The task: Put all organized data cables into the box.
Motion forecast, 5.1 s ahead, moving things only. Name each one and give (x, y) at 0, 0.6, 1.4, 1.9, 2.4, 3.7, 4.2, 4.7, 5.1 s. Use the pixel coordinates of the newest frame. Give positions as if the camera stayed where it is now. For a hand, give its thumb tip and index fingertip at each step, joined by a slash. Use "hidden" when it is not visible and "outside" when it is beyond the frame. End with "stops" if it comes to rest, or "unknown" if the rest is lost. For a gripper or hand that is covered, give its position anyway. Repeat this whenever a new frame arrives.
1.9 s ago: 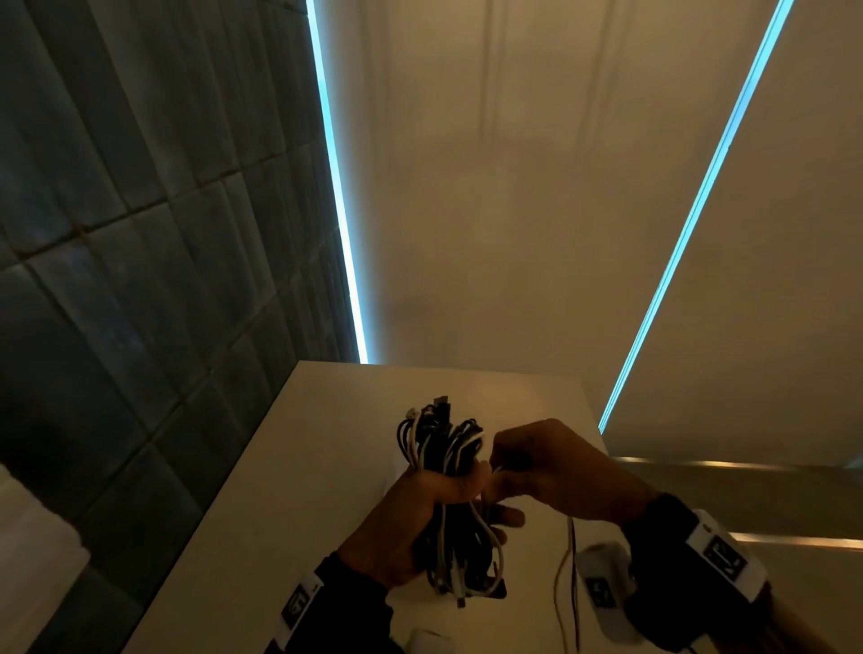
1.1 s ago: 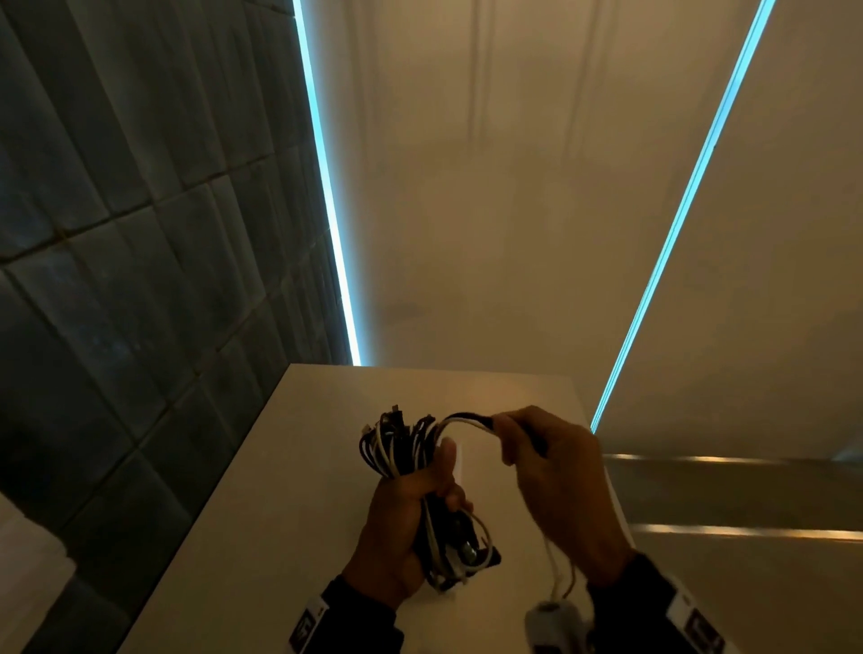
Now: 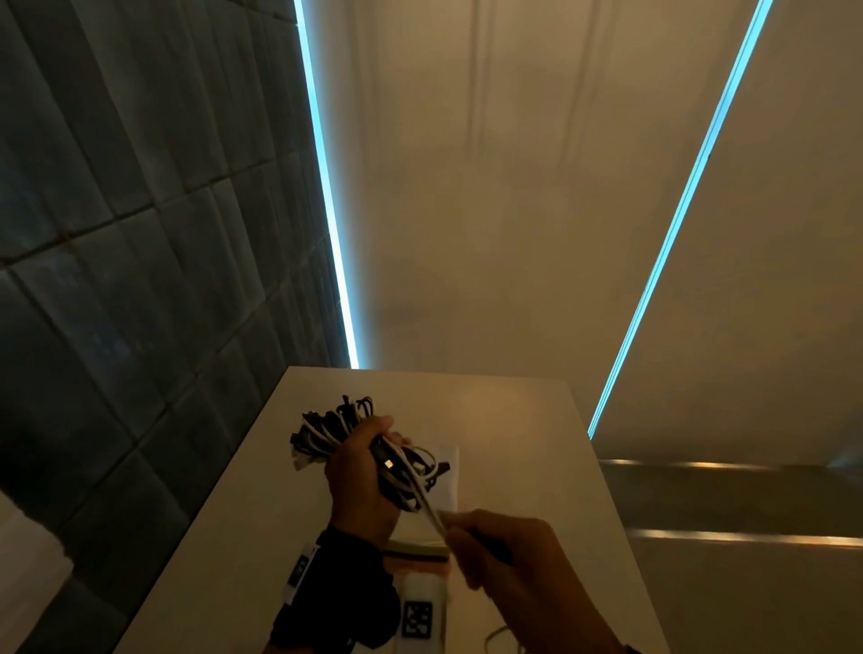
bundle of black and white data cables: (371, 456) (422, 502) (414, 516) (424, 502) (393, 497) (433, 525) (461, 548) (330, 602) (288, 596)
left hand: (392, 420)/(381, 438) (464, 504)/(451, 506) (457, 509)/(432, 521) (452, 453)/(451, 473) (425, 459)/(428, 469) (486, 540)/(477, 483) unknown
right hand: (452, 528)/(427, 527) (491, 483)/(495, 493) (507, 451)/(500, 461) (476, 454)/(475, 467) (454, 499)/(434, 485) (471, 498)/(452, 438) (422, 553)/(427, 507) (408, 630)/(408, 629) (399, 583)/(397, 587)

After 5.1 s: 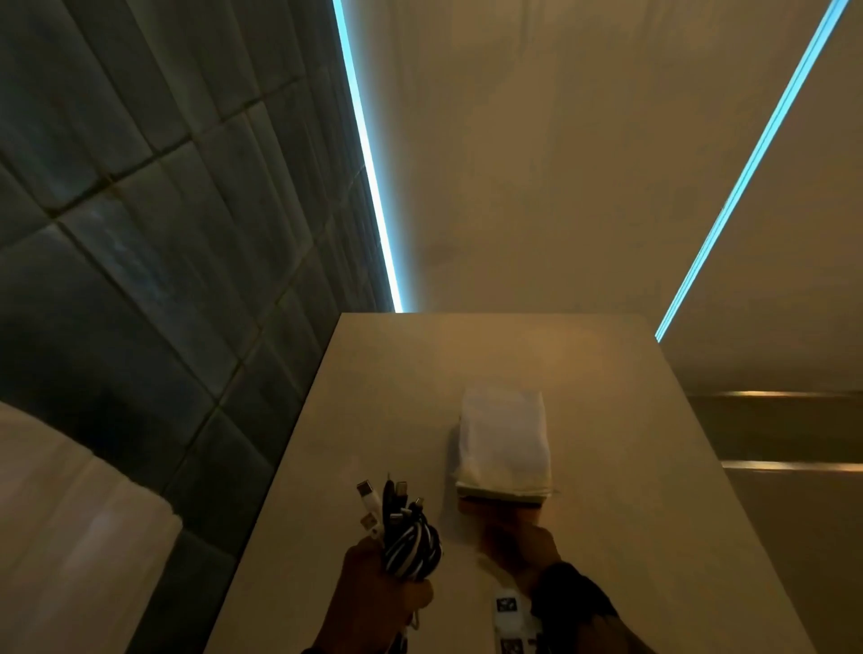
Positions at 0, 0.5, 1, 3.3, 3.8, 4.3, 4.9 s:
bundle of black and white data cables: (405, 556) (416, 552) (478, 560) (486, 540) (493, 546) (500, 541) (497, 539)
small reddish-brown box drawer: (500, 511) (499, 528) (506, 554) (496, 547) stops
left hand: (433, 528)/(419, 547) (429, 593)/(426, 581) (472, 580)/(484, 554) (482, 558)/(459, 531) (457, 574)/(463, 549) (489, 564)/(482, 560) (510, 597)/(484, 573)
right hand: (492, 528)/(489, 531) (492, 568)/(490, 577) (506, 602)/(517, 637) (476, 516)/(489, 551) (510, 565)/(533, 577) (519, 589)/(529, 586) (507, 572)/(521, 565)

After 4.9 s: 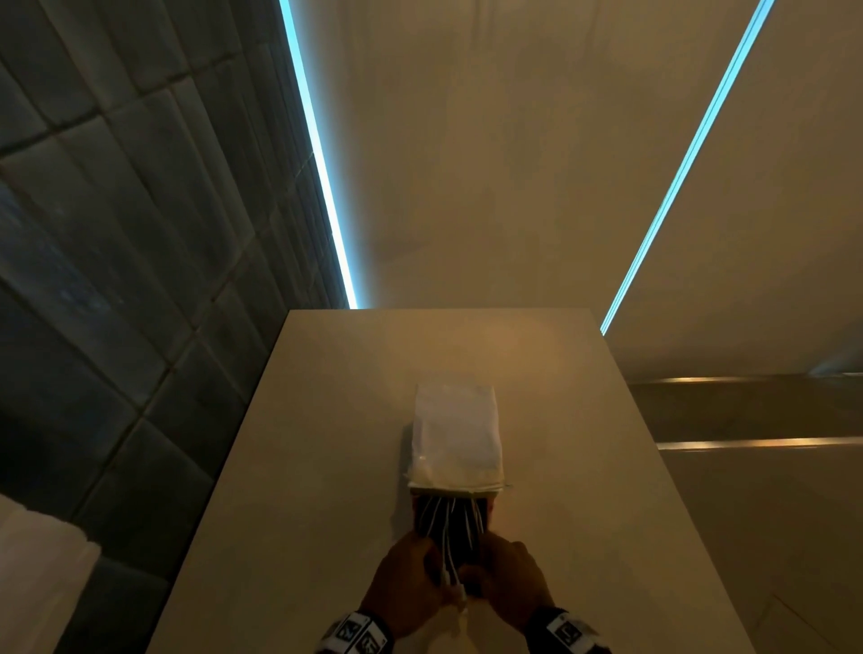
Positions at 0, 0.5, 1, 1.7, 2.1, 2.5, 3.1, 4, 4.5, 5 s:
bundle of black and white data cables: (452, 537) (453, 539) (450, 537) (451, 540) (450, 540) (450, 536) (449, 535) (449, 536) (450, 511) (452, 503)
small reddish-brown box drawer: (453, 545) (453, 546) (451, 547) (453, 548) (451, 548) (451, 544) (451, 545) (451, 546) (451, 521) (452, 511)
left hand: (465, 595)/(439, 572) (440, 576)/(429, 571) (469, 593)/(452, 588) (458, 591)/(454, 598) (426, 567)/(410, 582) (428, 563)/(420, 570) (422, 569)/(420, 572) (448, 578)/(417, 561) (450, 531)/(428, 527) (447, 517)/(419, 482)
right hand: (461, 570)/(475, 561) (451, 582)/(479, 583) (461, 579)/(478, 578) (473, 576)/(482, 593) (473, 572)/(483, 584) (447, 556)/(475, 572) (433, 563)/(455, 572) (454, 546)/(460, 569) (463, 505)/(474, 531) (467, 521)/(478, 491)

